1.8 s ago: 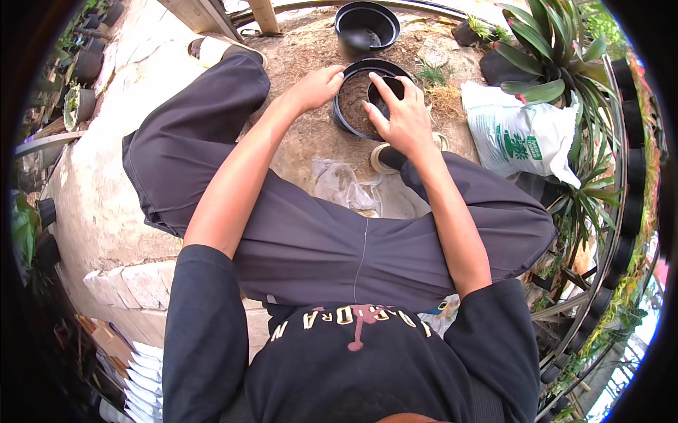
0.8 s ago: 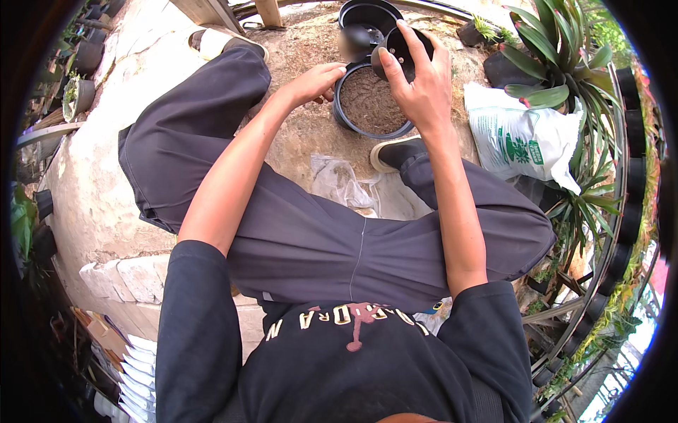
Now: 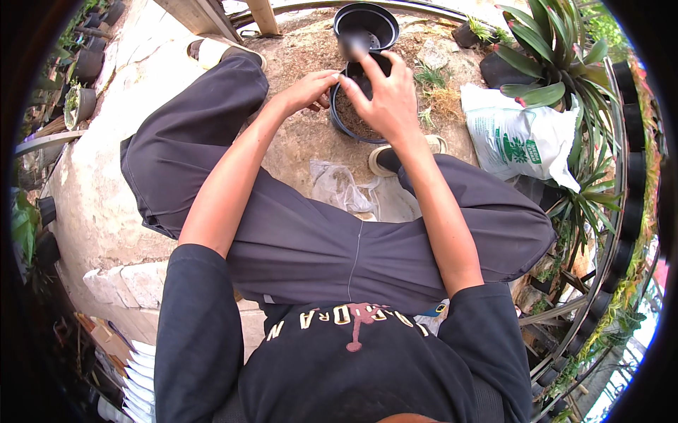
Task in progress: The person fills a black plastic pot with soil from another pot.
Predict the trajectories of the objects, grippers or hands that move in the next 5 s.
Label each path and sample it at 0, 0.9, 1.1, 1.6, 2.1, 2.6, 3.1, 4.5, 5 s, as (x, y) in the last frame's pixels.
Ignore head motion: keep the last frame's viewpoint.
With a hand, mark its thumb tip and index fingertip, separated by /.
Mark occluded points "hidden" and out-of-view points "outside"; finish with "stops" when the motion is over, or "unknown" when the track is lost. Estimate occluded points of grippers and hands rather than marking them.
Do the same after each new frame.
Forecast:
small black plastic pot: (369, 77) (368, 96) (386, 73) (372, 96) (375, 96) (387, 84) (398, 72) (367, 90) (386, 93)
right hand: (345, 83)/(359, 48) (349, 103)/(358, 71) (366, 76)/(382, 42) (350, 109)/(361, 74) (355, 118)/(397, 57) (400, 69)/(408, 68) (377, 81)/(414, 45) (348, 99)/(366, 64) (361, 104)/(379, 71)

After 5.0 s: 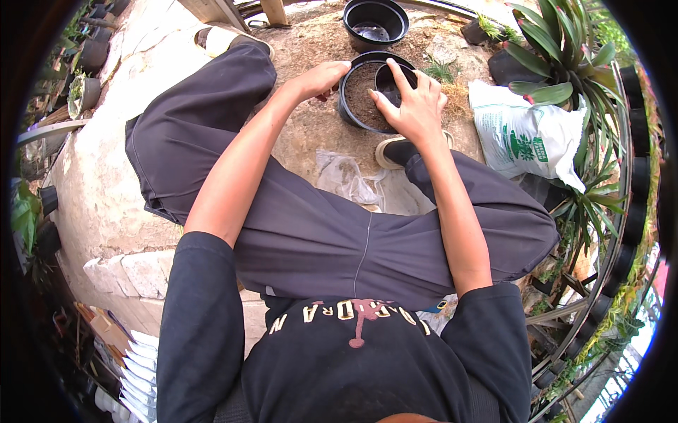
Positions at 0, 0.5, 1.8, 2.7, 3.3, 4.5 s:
small black plastic pot: (395, 85) (406, 81) (377, 98) (363, 84) (402, 70) (412, 76)
left hand: (352, 63)/(350, 79) (350, 63)/(350, 78) (352, 62)/(350, 75) (344, 63)/(345, 79) (393, 46)/(389, 48) (382, 84)/(432, 52)
right hand: (370, 95)/(389, 62) (386, 90)/(407, 55) (363, 113)/(366, 73) (345, 96)/(355, 60) (404, 61)/(431, 51) (419, 105)/(434, 56)

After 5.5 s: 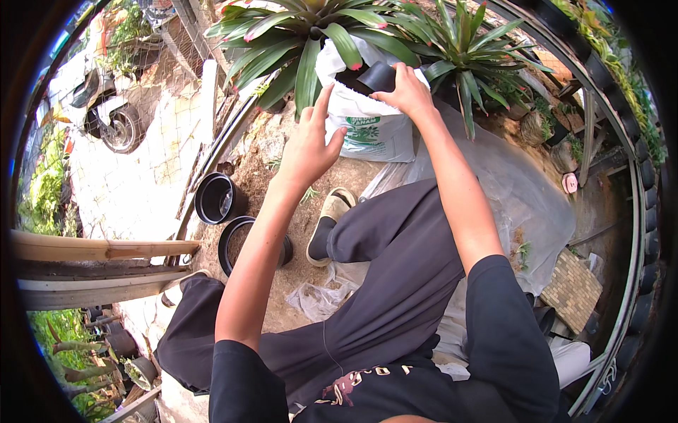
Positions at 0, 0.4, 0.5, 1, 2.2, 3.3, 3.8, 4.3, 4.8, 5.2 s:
small black plastic pot: (378, 77) (379, 83) (377, 84) (374, 83) (246, 212) (242, 218) (242, 221) (258, 239) (260, 250) (239, 238)
white soil bag with green print: (369, 114) (373, 113) (372, 114) (372, 116) (349, 126) stops
left hand: (343, 131)/(330, 88) (349, 140)/(344, 134) (348, 142)/(344, 136) (343, 143)/(342, 135) (240, 269)/(230, 255) (259, 270)/(249, 258) (257, 269)/(247, 255) (256, 269)/(227, 249) (270, 278)/(230, 250) (270, 276)/(229, 249)
right hand: (374, 97)/(398, 66) (371, 101)/(397, 77) (369, 102)/(394, 80) (366, 92)/(392, 81) (249, 219)/(264, 181) (249, 234)/(255, 188) (257, 240)/(248, 195) (254, 226)/(259, 209) (272, 265)/(237, 235) (242, 258)/(223, 224)

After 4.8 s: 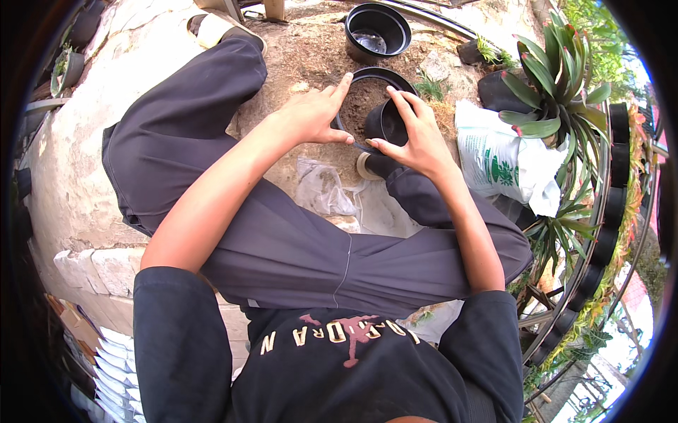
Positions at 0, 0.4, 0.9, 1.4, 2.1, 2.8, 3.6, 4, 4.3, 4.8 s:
small black plastic pot: (388, 124) (392, 93) (394, 90) (371, 99) (386, 95) (374, 92) (378, 87) (364, 106) (410, 99) (397, 114)
left hand: (349, 143)/(346, 76) (350, 141)/(347, 73) (349, 142)/(346, 74) (339, 136)/(348, 69) (338, 131)/(353, 67) stops
right hand: (374, 143)/(390, 88) (367, 105)/(394, 65) (369, 98)/(384, 63) (352, 115)/(367, 71) (363, 107)/(382, 70) (357, 92)/(375, 61) (352, 98)/(367, 63) (350, 120)/(361, 82) (395, 103)/(418, 62) (376, 119)/(388, 86)

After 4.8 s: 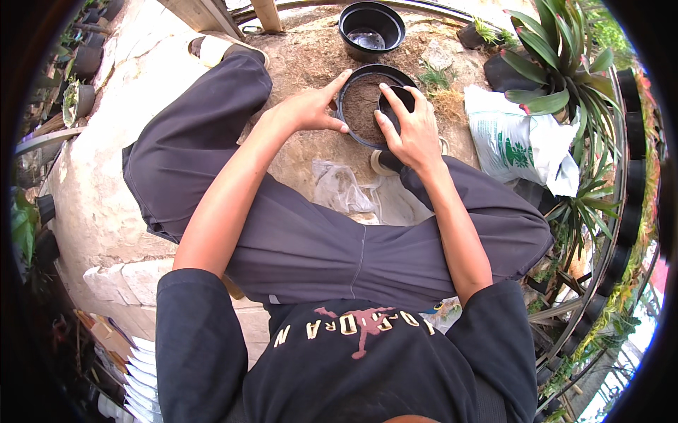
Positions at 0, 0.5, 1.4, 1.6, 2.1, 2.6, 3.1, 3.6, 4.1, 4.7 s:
small black plastic pot: (397, 108) (414, 77) (383, 85) (379, 86) (373, 86) (370, 90) (371, 96) (393, 86) (389, 105) (373, 99)
right hand: (378, 115)/(385, 82) (392, 80)/(419, 47) (362, 99)/(399, 59) (357, 100)/(394, 60) (350, 107)/(382, 63) (353, 104)/(386, 62) (350, 118)/(380, 69) (373, 107)/(408, 59) (372, 117)/(401, 77) (359, 117)/(383, 69)

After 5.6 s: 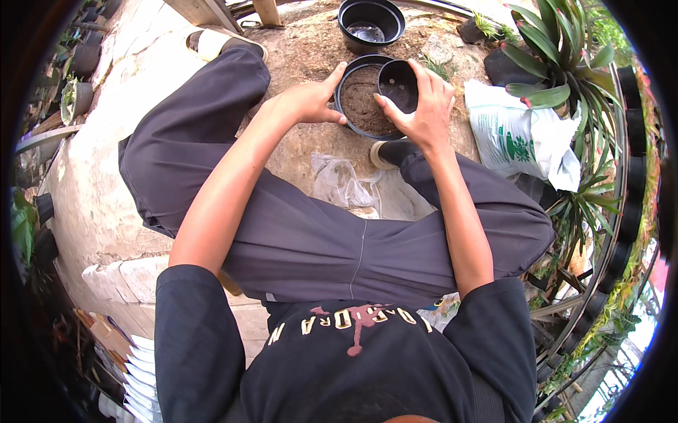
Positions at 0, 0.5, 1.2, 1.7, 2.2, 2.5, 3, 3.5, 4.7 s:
small black plastic pot: (399, 87) (397, 72) (377, 75) (373, 72) (423, 51) (389, 98) (379, 96) (386, 87) (431, 67)
right hand: (378, 100)/(412, 61) (374, 83)/(413, 51) (359, 85)/(391, 49) (347, 95)/(379, 52) (396, 60)/(445, 27) (372, 111)/(403, 71) (357, 120)/(385, 72) (367, 99)/(401, 59) (402, 80)/(452, 45)

